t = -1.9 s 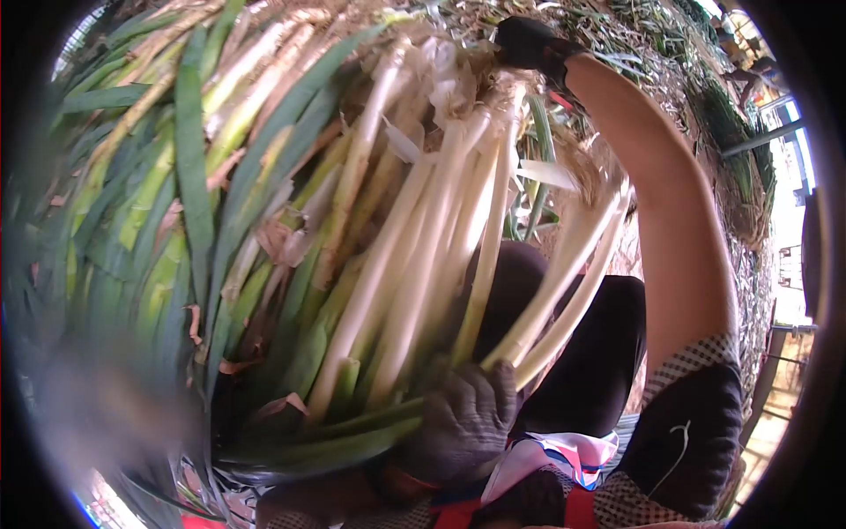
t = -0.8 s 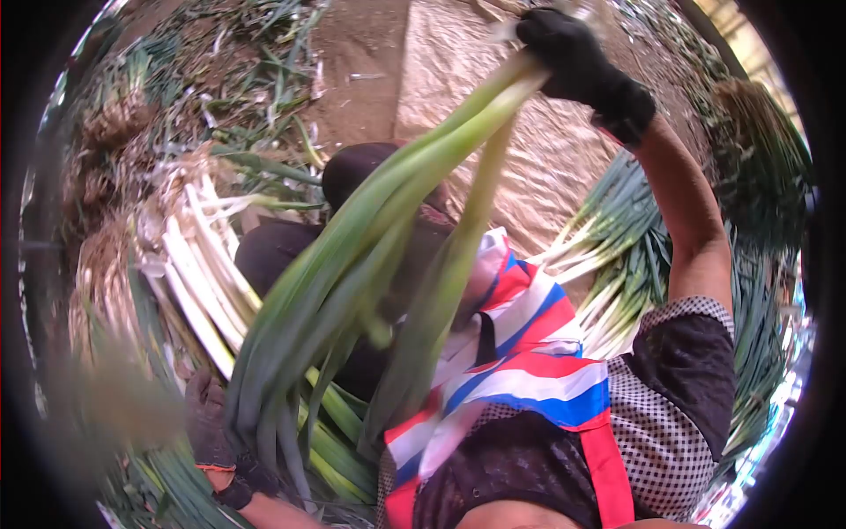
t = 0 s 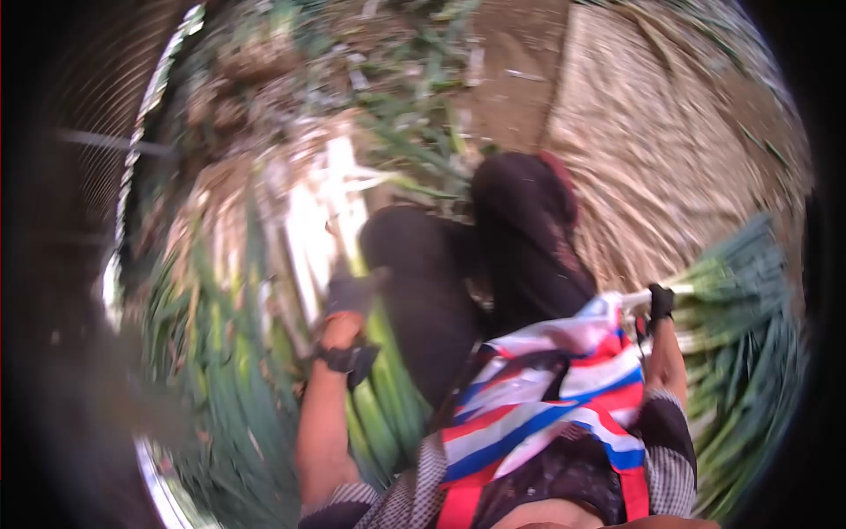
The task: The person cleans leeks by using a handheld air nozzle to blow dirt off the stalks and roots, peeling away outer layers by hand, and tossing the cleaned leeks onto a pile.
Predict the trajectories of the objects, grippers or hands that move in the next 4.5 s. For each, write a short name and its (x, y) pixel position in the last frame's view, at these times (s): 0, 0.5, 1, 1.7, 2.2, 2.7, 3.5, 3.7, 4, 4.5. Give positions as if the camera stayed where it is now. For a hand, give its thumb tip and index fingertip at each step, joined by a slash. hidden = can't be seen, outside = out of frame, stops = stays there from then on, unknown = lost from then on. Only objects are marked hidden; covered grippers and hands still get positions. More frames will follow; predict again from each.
bunch of peeled leeks: hidden (334, 346) (338, 478) (262, 376) (256, 344) (333, 309) (310, 432) (378, 347) (725, 178) (690, 255)
left hand: (388, 270)/(342, 254) (348, 385)/(368, 359) (353, 476)/(333, 467) (273, 382)/(273, 374) (275, 349)/(273, 324) (341, 333)/(367, 314) (346, 450)/(355, 424) (332, 388)/(344, 352) (269, 322)/(266, 315) (363, 307)/(324, 292)
right hand: (648, 284)/(651, 293) (386, 191)/(347, 106) (357, 92)/(361, 87) (313, 243)/(318, 240) (336, 292)/(322, 287) (303, 196)/(290, 151) (291, 360)/(247, 370) (400, 263)/(380, 242) (728, 253)/(734, 251) (651, 218)/(656, 215)

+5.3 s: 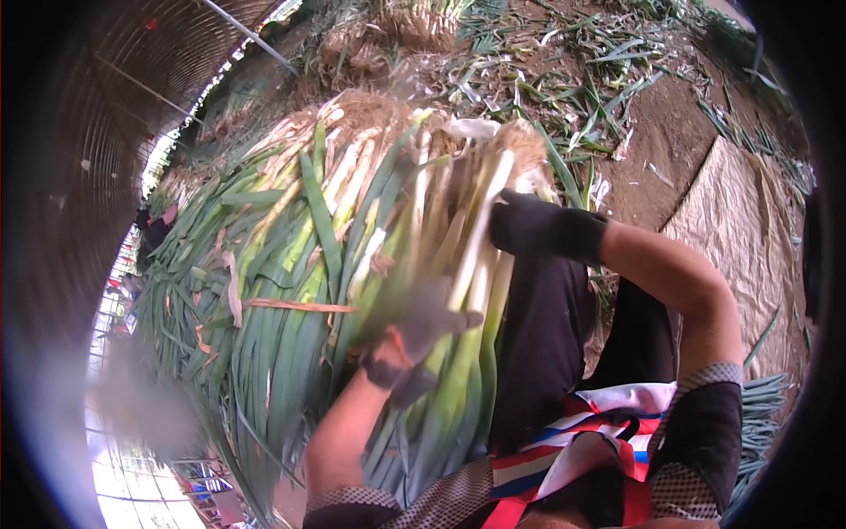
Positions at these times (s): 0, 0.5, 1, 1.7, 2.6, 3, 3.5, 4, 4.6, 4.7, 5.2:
bunch of four leeks: (465, 324) (532, 330) (534, 308) (514, 318) (509, 315) (512, 314) (514, 298) (513, 310) (506, 294) (512, 306) (514, 310)
left hand: (486, 316)/(473, 291) (552, 354)/(525, 303) (546, 346)/(536, 301) (536, 353)/(515, 302) (532, 350)/(505, 294) (533, 352)/(510, 298) (528, 326)/(511, 281) (529, 347)/(506, 290) (524, 325)/(509, 278) (521, 333)/(511, 291) (514, 334)/(514, 298)
right hand: (510, 242)/(508, 235) (584, 287)/(579, 276) (536, 258)/(479, 213) (603, 86)/(599, 66) (628, 183)/(611, 145) (609, 205)/(616, 183) (615, 148)/(612, 144) (661, 122)/(657, 105) (568, 114)/(567, 114) (542, 158)/(536, 153) (550, 107)/(549, 85)

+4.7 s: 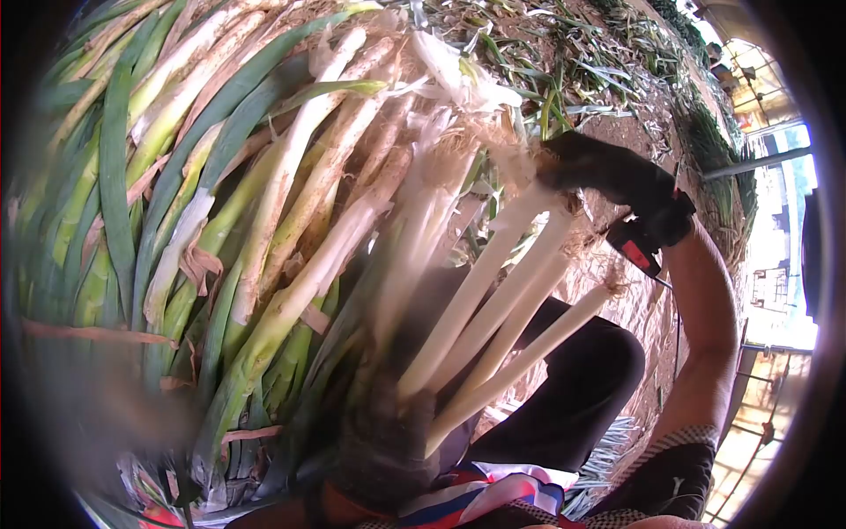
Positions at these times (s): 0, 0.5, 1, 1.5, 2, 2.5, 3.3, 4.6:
bunch of four leeks: (420, 397) (420, 397) (422, 398) (419, 393) (420, 414) (458, 472) (576, 445) hidden
left hand: (425, 430)/(430, 387) (412, 424)/(428, 389) (428, 447)/(426, 394) (424, 443)/(419, 383) (437, 460)/(429, 392) (298, 447)/(296, 419) (355, 423)/(346, 405) (415, 317)/(407, 281)
right hand: (552, 182)/(534, 157) (585, 109)/(592, 78) (626, 129)/(625, 81) (581, 141)/(590, 109) (504, 385)/(455, 370) (643, 378)/(643, 359) (542, 435)/(543, 441) (519, 230)/(517, 220)

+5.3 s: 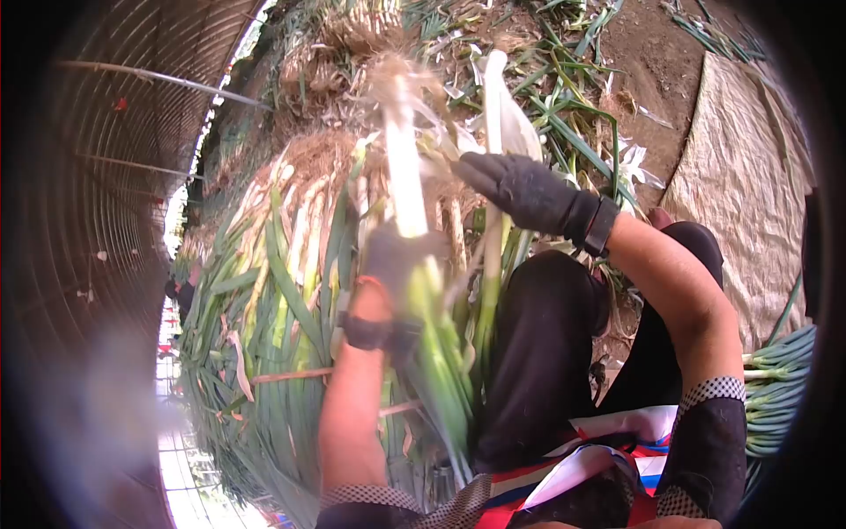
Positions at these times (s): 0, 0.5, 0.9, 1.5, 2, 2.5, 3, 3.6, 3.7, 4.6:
bunch of peeled leeks: (420, 258) (466, 291) (433, 391) (408, 369) (477, 343) (483, 369) hidden (756, 371) (756, 371) hidden
left hand: (447, 236)/(444, 224) (486, 270)/(487, 262) (442, 404)/(440, 374) (415, 375)/(411, 365) (492, 351)/(476, 342) (508, 379)/(499, 368) (464, 210)/(464, 188) (600, 273)/(621, 266) (601, 268)/(620, 260) (547, 89)/(539, 81)
right hand: (502, 192)/(457, 160) (494, 158)/(507, 66) (558, 101)/(556, 95) (442, 223)/(442, 185) (496, 216)/(497, 212) (503, 286)/(495, 280) (778, 391)/(778, 397) (693, 379)/(698, 382) (687, 378)/(694, 379) (654, 253)/(660, 250)

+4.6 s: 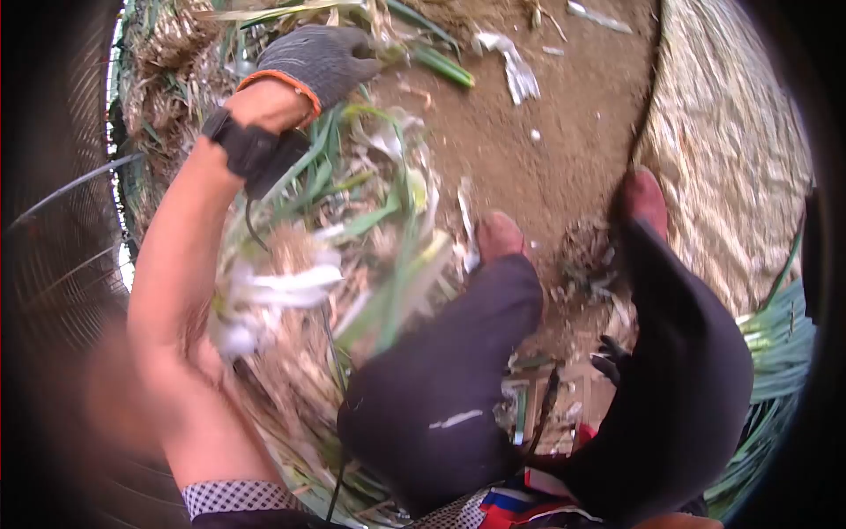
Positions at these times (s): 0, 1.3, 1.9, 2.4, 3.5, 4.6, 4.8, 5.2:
metal air nozzle with hose: (549, 397) hidden (543, 425) (549, 431) outside (505, 508) (526, 512) outside
loose green leek leaves: hidden hidden hidden hidden outside (242, 505) stops

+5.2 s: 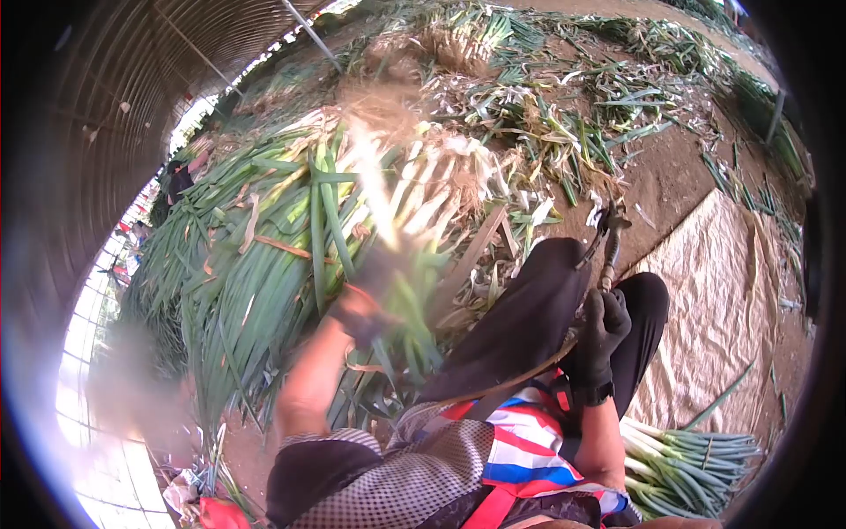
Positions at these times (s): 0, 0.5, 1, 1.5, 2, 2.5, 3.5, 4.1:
metal air nozzle with hose: (609, 251) (451, 225) (386, 254) (402, 263) (391, 293) (412, 288) (429, 286) (444, 276)
large leafy leek: (393, 245) (242, 39) (348, 253) (349, 252) (361, 250) (399, 248) (422, 249) (390, 254)
left hand: (399, 254)/(399, 244) (257, 62)/(251, 58) (380, 262)/(383, 259) (400, 311)/(403, 305) (356, 258)/(356, 250) (412, 249)/(398, 246) (427, 253)/(413, 254) (398, 360)/(392, 351)
right hand: (594, 295)/(589, 311) (429, 294)/(437, 302) (371, 320)/(376, 316) (384, 298)/(388, 292) (366, 330)/(370, 332) (378, 325)/(384, 325) (402, 319)/(407, 316) (420, 303)/(421, 304)

